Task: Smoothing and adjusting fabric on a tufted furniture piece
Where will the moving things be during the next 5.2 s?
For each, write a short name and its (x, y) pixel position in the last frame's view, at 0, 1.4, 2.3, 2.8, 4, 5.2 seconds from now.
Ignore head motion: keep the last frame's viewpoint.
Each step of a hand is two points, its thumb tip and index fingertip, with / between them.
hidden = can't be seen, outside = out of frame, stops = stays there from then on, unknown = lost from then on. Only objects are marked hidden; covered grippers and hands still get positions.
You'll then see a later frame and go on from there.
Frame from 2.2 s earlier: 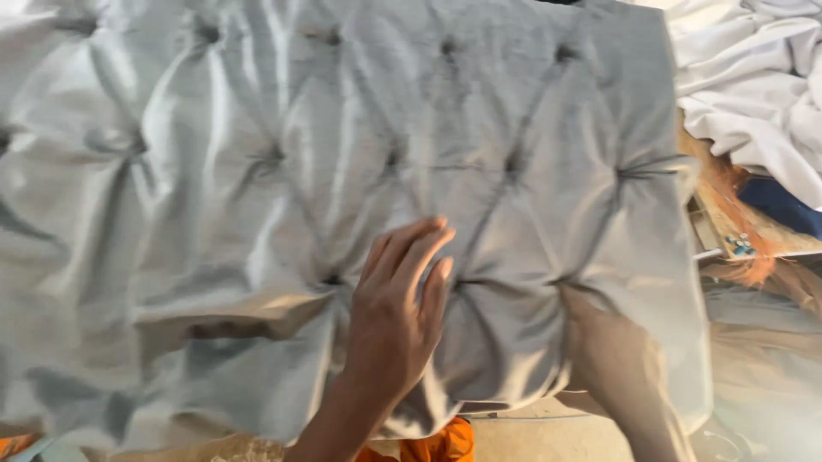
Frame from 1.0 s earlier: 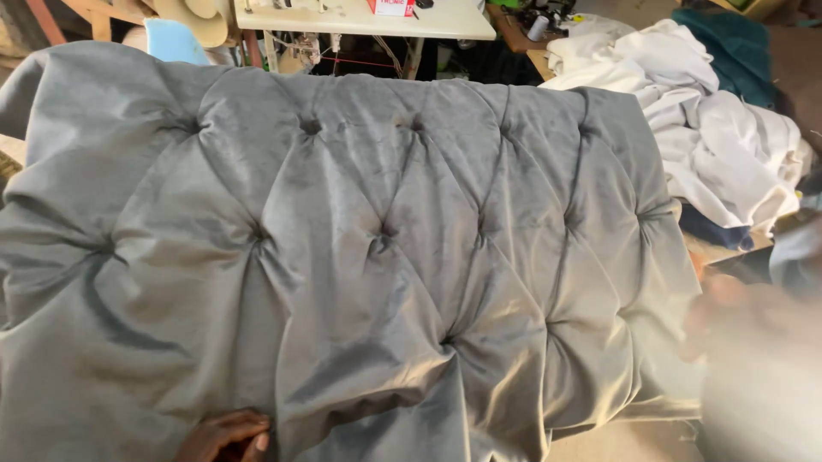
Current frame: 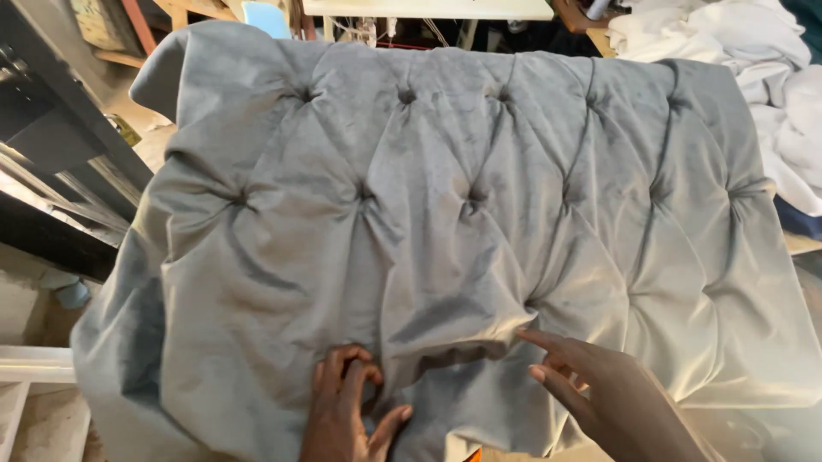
grey velvet upholstery fabric: (430, 244) (446, 236) (456, 232) (438, 215) (427, 205) (425, 203)
left hand: (406, 399)/(375, 385) (421, 442)/(392, 423) (357, 460)/outside (447, 301)/(430, 303) (445, 295)/(434, 291) (427, 315)/(421, 323)
right hand: (534, 371)/(516, 335) (464, 230)/(442, 211) (491, 178)/(466, 188) (482, 211)/(457, 198) (463, 208)/(461, 212) (460, 203)/(454, 210)

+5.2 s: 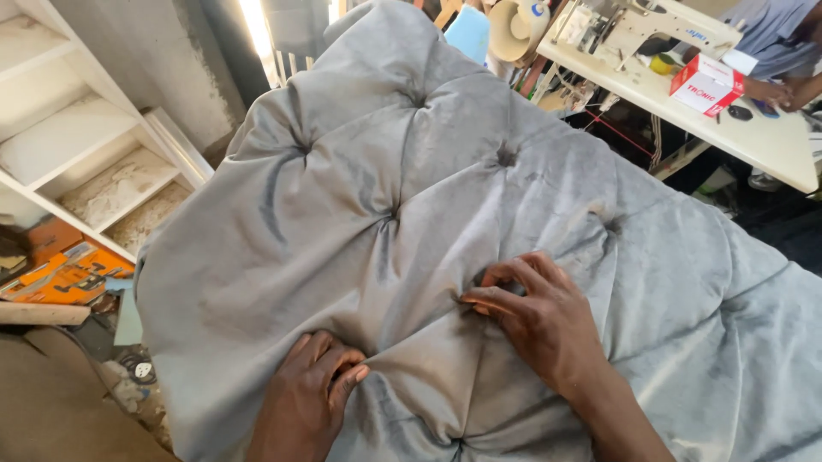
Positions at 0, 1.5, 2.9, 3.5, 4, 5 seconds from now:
grey velvet upholstery fabric: (450, 269) (468, 250) (466, 267) (473, 278) (459, 292) (407, 273)
left hand: (365, 364)/(359, 366) (482, 311)/(473, 307) (474, 307)/(478, 305) (488, 293)/(482, 302) (323, 387)/(319, 378) (343, 342)/(343, 348)
right hand: (479, 296)/(465, 297) (498, 298)/(489, 293) (490, 313)/(486, 312) (520, 326)/(505, 306) (515, 322)/(492, 291) (378, 393)/(371, 349)

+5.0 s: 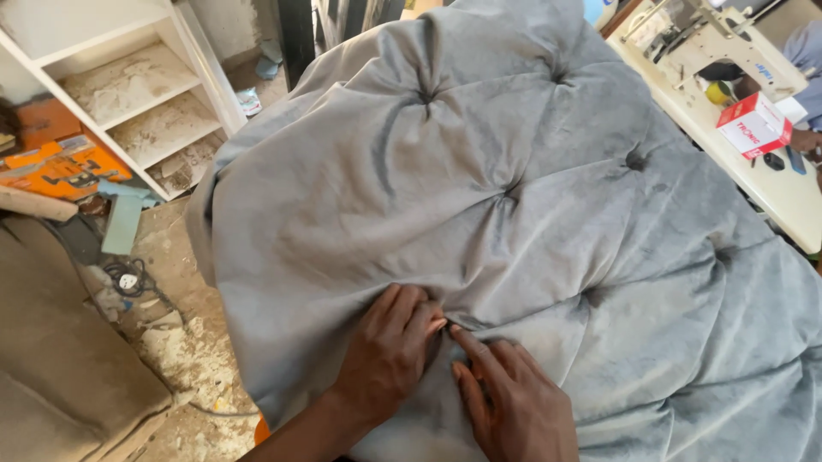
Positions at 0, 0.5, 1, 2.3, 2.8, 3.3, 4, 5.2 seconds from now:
grey velvet upholstery fabric: (514, 257) (520, 261) (537, 256) (540, 255) (535, 250) (523, 252) (516, 241) (526, 255)
left hand: (442, 314)/(434, 319) (438, 325)/(439, 321) (435, 337)/(451, 315) (488, 235)/(494, 244) (491, 231)/(485, 225) (494, 215)/(479, 212) (481, 213)/(500, 208) (484, 216)/(513, 205)
right hand: (454, 369)/(454, 324) (444, 373)/(441, 324) (456, 377)/(460, 358) (374, 371)/(382, 367) (428, 329)/(432, 332) (431, 348)/(425, 355) (417, 368)/(436, 330) (386, 354)/(420, 338)

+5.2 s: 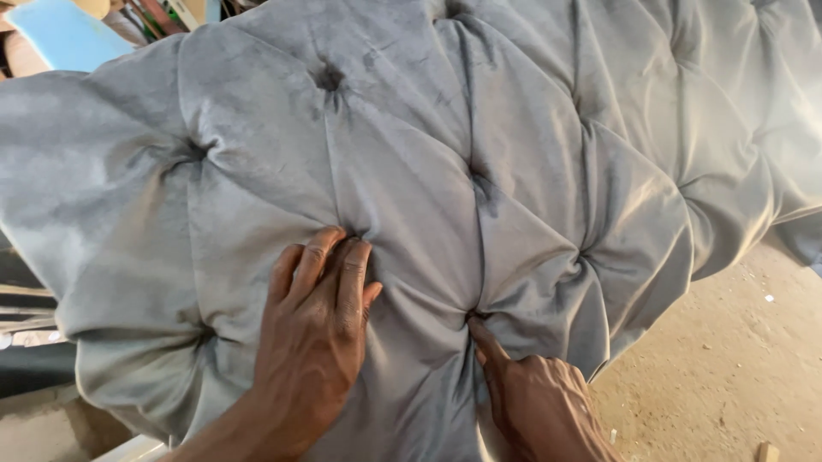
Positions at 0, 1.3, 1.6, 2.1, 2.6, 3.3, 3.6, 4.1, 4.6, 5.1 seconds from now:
grey velvet upholstery fabric: (411, 212) (402, 224) (408, 221) (419, 219) (473, 235) (443, 217) (432, 212) (411, 199) (402, 197) (412, 194)
left hand: (372, 278)/(364, 246) (406, 293)/(361, 248) (449, 311)/(363, 246) (468, 317)/(378, 240) (498, 298)/(489, 293) (539, 358)/(520, 348) (571, 387)/(548, 384) (510, 358)/(473, 322) (517, 296)/(451, 312) (522, 292)/(450, 313)
right hand: (486, 365)/(470, 319) (500, 369)/(487, 337) (509, 370)/(473, 324) (496, 365)/(470, 315) (493, 203)/(470, 201) (484, 231)/(469, 207) (484, 250)/(466, 205) (480, 255)/(464, 206) (477, 257)/(463, 211) (476, 214)/(454, 190)

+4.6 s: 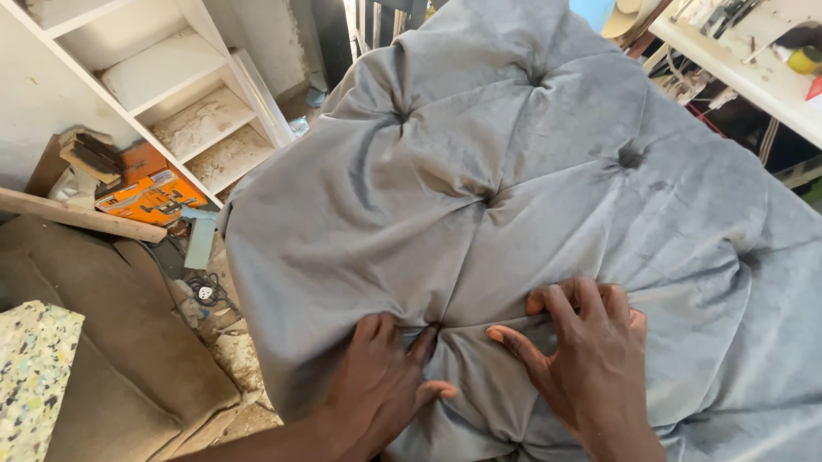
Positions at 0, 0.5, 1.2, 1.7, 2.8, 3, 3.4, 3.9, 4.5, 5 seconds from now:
grey velvet upholstery fabric: (533, 257) (538, 267) (542, 268) (535, 265) (511, 279) (519, 296) (529, 283) (526, 284) (536, 279) (513, 285)
left hand: (455, 394)/(429, 329) (460, 400)/(426, 330) (446, 397)/(434, 331) (454, 420)/(440, 333) (285, 156)/(263, 165) (300, 156)/(287, 148) (470, 260)/(472, 222) (453, 332)/(506, 219) (438, 338)/(512, 223) (438, 343)/(513, 226)
right hand: (493, 332)/(535, 311) (536, 323)/(554, 300) (556, 349)/(576, 300) (552, 361)/(573, 309) (410, 378)/(444, 347) (410, 376)/(444, 347) (405, 384)/(438, 344) (398, 358)/(420, 346) outside outside

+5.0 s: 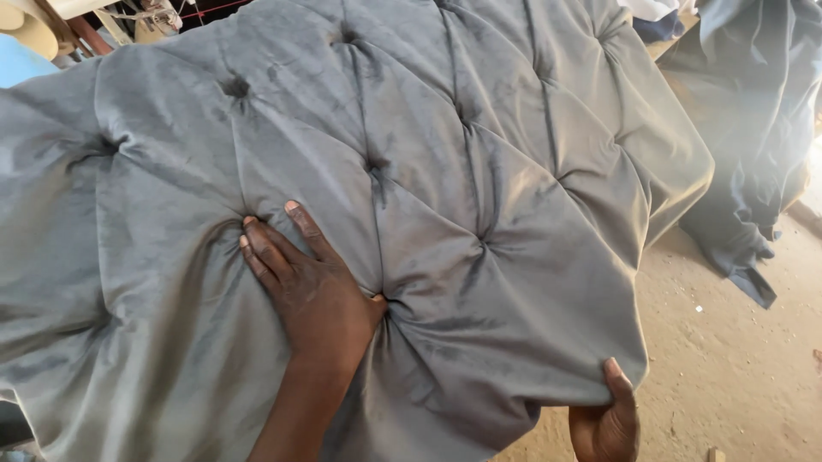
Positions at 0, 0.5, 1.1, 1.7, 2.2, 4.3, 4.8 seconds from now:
grey velvet upholstery fabric: (347, 218) (340, 215) (349, 202) (377, 183) (414, 158) (451, 160) (452, 115)
left hand: (393, 297)/(290, 206) (398, 300)/(291, 206) (388, 303)/(291, 208) (383, 300)/(282, 211) (365, 285)/(275, 212) (519, 188)/(516, 181) (478, 134)/(479, 134)
right hand: (598, 361)/(602, 332) (546, 304)/(532, 281) (505, 275)/(466, 242) (562, 267)/(547, 243) (557, 219)/(529, 193) unknown

